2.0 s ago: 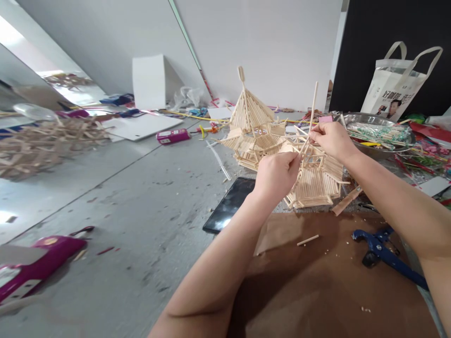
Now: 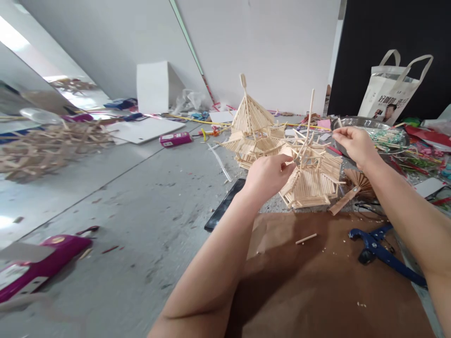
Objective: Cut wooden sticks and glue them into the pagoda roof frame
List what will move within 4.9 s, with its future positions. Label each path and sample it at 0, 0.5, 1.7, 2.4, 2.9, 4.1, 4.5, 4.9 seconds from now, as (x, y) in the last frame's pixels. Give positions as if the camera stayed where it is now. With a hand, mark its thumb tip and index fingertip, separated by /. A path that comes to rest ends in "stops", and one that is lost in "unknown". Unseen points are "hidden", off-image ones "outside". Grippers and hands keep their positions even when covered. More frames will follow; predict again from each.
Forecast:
unfinished wooden stick pagoda: (311, 177) (311, 177) (327, 175) (328, 177) (332, 185) (318, 195) stops
short wooden stick offcut: (307, 239) (307, 239) (307, 239) (307, 239) (307, 239) (307, 239) (307, 239) (326, 234)
left hand: (203, 171)/(203, 168) (205, 167)/(204, 160) (243, 229)/(232, 239) (205, 215)/(205, 211) (190, 208)/(192, 210) (191, 206)/(192, 194) (183, 204)/(182, 195) (215, 246)/(216, 247)
right hand: (243, 142)/(242, 142) (250, 160)/(252, 159) (256, 169)/(256, 167) (244, 168)/(244, 169) (249, 186)/(249, 185) (237, 234)/(236, 207) (242, 224)/(238, 211) (232, 241)/(227, 235)

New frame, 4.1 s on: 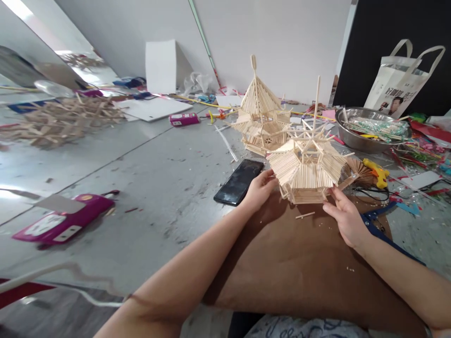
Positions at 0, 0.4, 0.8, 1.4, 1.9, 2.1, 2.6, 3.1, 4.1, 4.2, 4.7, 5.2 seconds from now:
short wooden stick offcut: (305, 215) (305, 215) (314, 214) (319, 223) (326, 226) (331, 228) (335, 226) (339, 219) hidden hidden hidden hidden
left hand: (193, 185)/(194, 176) (185, 184)/(185, 176) (213, 218)/(214, 221) (217, 224)/(213, 226) (216, 220)/(216, 218) (215, 217)/(215, 215) (205, 205)/(205, 203) (210, 210)/(209, 212) (213, 216)/(209, 219) (213, 216)/(209, 219) (214, 216)/(214, 217) (218, 225)/(224, 206)
right hand: (234, 209)/(235, 188) (239, 203)/(236, 192) (228, 219)/(224, 215) (234, 223)/(236, 225) (238, 219)/(238, 222) (240, 218)/(241, 221) (244, 217)/(243, 219) (246, 213)/(246, 215) unknown

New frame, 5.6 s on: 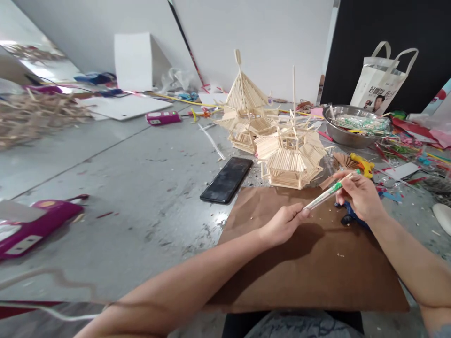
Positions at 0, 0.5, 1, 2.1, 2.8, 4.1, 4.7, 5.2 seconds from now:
long wooden chopstick: (328, 193) (325, 196) (341, 173) (375, 143) (299, 124) (273, 126) stops
clear and green chopstick wrapper: (331, 192) (322, 198) (321, 187) (354, 175) hidden hidden hidden hidden
left hand: (220, 215)/(219, 226) (220, 214)/(219, 225) (211, 210)/(204, 219) (256, 195)/(251, 181) (177, 147)/(179, 147) (160, 145)/(165, 149) stops
right hand: (253, 184)/(247, 183) (222, 207)/(217, 212) (283, 163)/(274, 168) (289, 152)/(282, 148) (237, 124)/(233, 131) (210, 132)/(204, 127) (215, 130)/(209, 127) (217, 134)/(212, 134)

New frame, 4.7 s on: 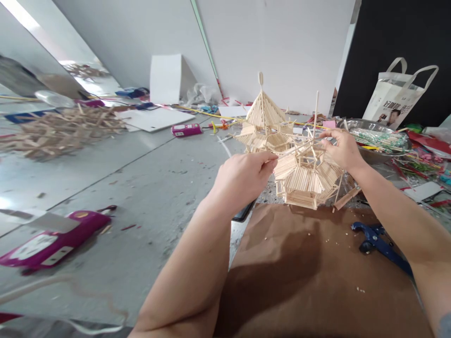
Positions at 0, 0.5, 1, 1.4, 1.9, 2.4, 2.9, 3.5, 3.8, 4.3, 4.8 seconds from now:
long wooden chopstick: (300, 148) (301, 149) (301, 148) (300, 149) (297, 148) (318, 157) (338, 160) (310, 170) (311, 149) (298, 147) (296, 148)
left hand: (184, 168)/(185, 170) (184, 168)/(185, 170) (184, 168)/(185, 171) (184, 169)/(186, 171) (182, 168)/(183, 174) (201, 172)/(200, 185) (204, 175)/(207, 175) (221, 177)/(216, 184) (203, 171)/(202, 178) (185, 163)/(187, 165) (188, 166)/(187, 170)
right hand: (234, 148)/(228, 145) (237, 153)/(231, 152) (235, 154)/(229, 154) (225, 155)/(217, 155) (216, 154)/(208, 153) (234, 165)/(233, 164) (263, 162)/(262, 161) (214, 197)/(205, 194) (240, 153)/(236, 145) (231, 146)/(231, 145) (229, 149)/(225, 144)

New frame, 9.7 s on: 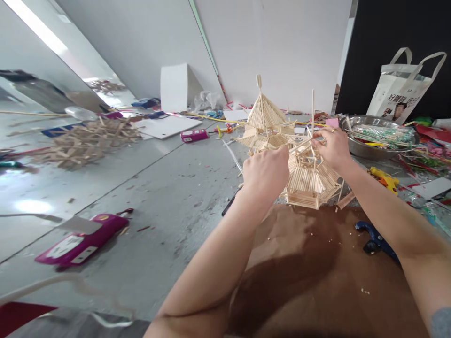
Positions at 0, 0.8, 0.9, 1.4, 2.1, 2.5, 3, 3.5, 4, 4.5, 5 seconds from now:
long wooden chopstick: (302, 144) (303, 146) (303, 146) (327, 160) (377, 246) (357, 215) (348, 200) (347, 194) (358, 201) (356, 200) (353, 201)
blue cutter pliers: (375, 239) (375, 239) (375, 239) (375, 239) (375, 239) (413, 261) (402, 246) (404, 221) (422, 226) (448, 236) (405, 254)
left hand: (194, 164)/(194, 168) (201, 159)/(196, 163) (201, 159)/(196, 163) (219, 175)/(215, 186) (253, 230)/(245, 239) (242, 209)/(237, 218) (239, 200)/(234, 211) (242, 198)/(238, 208) (251, 205)/(248, 214) (249, 203)/(250, 211) (252, 205)/(250, 215)
right hand: (225, 146)/(222, 145) (224, 146)/(222, 145) (224, 146)/(221, 145) (261, 167)/(258, 165) (301, 219)/(304, 222) (298, 251)/(293, 232) (302, 241)/(291, 221) (303, 225)/(305, 190) (317, 221)/(304, 215) (326, 225)/(309, 217) (293, 238)/(273, 220)

